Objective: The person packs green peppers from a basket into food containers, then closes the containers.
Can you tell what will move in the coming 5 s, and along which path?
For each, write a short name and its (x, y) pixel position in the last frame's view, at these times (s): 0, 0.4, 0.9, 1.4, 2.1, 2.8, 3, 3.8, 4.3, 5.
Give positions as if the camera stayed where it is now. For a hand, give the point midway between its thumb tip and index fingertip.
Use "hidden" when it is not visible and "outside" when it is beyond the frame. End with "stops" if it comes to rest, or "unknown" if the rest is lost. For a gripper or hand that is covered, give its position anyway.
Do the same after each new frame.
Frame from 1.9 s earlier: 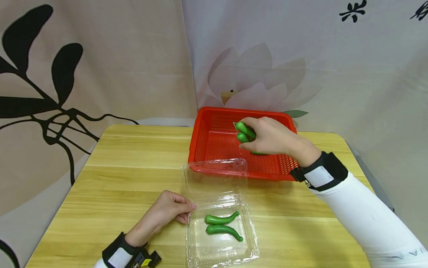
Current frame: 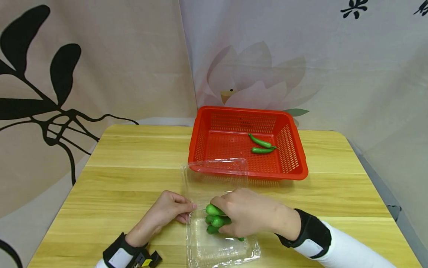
pair of green peppers: (217, 216) (216, 231) (215, 241) (214, 245) (217, 245) (220, 244) stops
right hand: (217, 224) (216, 240) (215, 249) (215, 250) (215, 238) (216, 207) (219, 196) (230, 150) (239, 132) (247, 141)

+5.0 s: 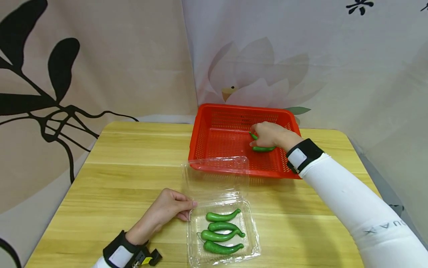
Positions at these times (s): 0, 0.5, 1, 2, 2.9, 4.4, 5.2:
green pepper: (263, 149) (256, 149) (255, 147) (256, 130) (251, 132) (243, 159) (225, 209)
right hand: (248, 140) (254, 148) (254, 149) (254, 136) (247, 136) (235, 164) (218, 214)

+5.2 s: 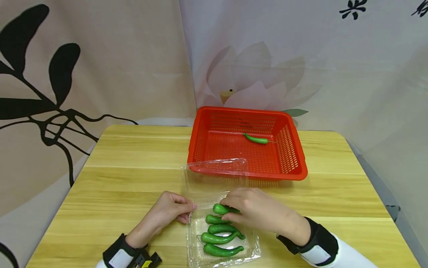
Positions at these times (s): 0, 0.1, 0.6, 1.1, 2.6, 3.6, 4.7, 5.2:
green pepper: (225, 210) (224, 214) (220, 229) (219, 232) (225, 232) stops
right hand: (218, 214) (217, 219) (219, 235) (218, 237) (230, 155) (244, 135) (255, 143) (256, 145)

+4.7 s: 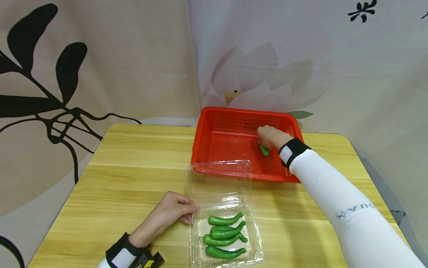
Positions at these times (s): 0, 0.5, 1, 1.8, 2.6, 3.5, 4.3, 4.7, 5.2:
green pepper: (264, 150) (263, 150) (260, 151) (263, 139) (267, 133) (261, 138) (250, 163) (240, 183) (232, 207)
right hand: (258, 144) (260, 146) (260, 151) (258, 143) (262, 137) (256, 144) (245, 168) (235, 188) (229, 210)

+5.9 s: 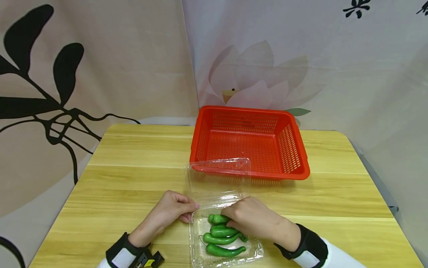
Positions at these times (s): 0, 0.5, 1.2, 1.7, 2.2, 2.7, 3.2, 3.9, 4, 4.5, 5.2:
clear plastic clamshell container: (224, 227) (224, 227) (224, 227) (224, 226) (226, 226) (231, 223) (233, 218) (236, 219) (236, 219) (238, 217) (237, 210)
green pepper: (223, 220) (221, 221) (224, 223) (244, 203) stops
left hand: (196, 208) (196, 207) (196, 207) (196, 207) (198, 205) (204, 201) (206, 196) (209, 193) (208, 193) (207, 191) (206, 196)
right hand: (224, 224) (224, 224) (227, 217) (243, 184) (254, 166) (258, 164) (264, 170) (275, 199) (276, 203) (275, 222) (269, 239)

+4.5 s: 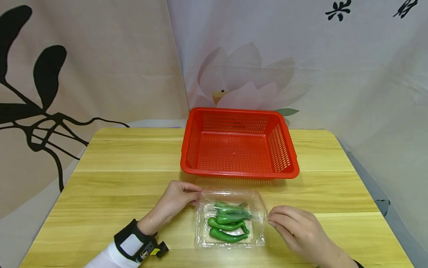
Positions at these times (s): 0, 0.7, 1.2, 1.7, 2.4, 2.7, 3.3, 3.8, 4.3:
left hand: (199, 193) (198, 199) (199, 218) (200, 222) stops
right hand: (266, 222) (261, 239) (257, 249) (261, 235) (261, 234) (260, 239) stops

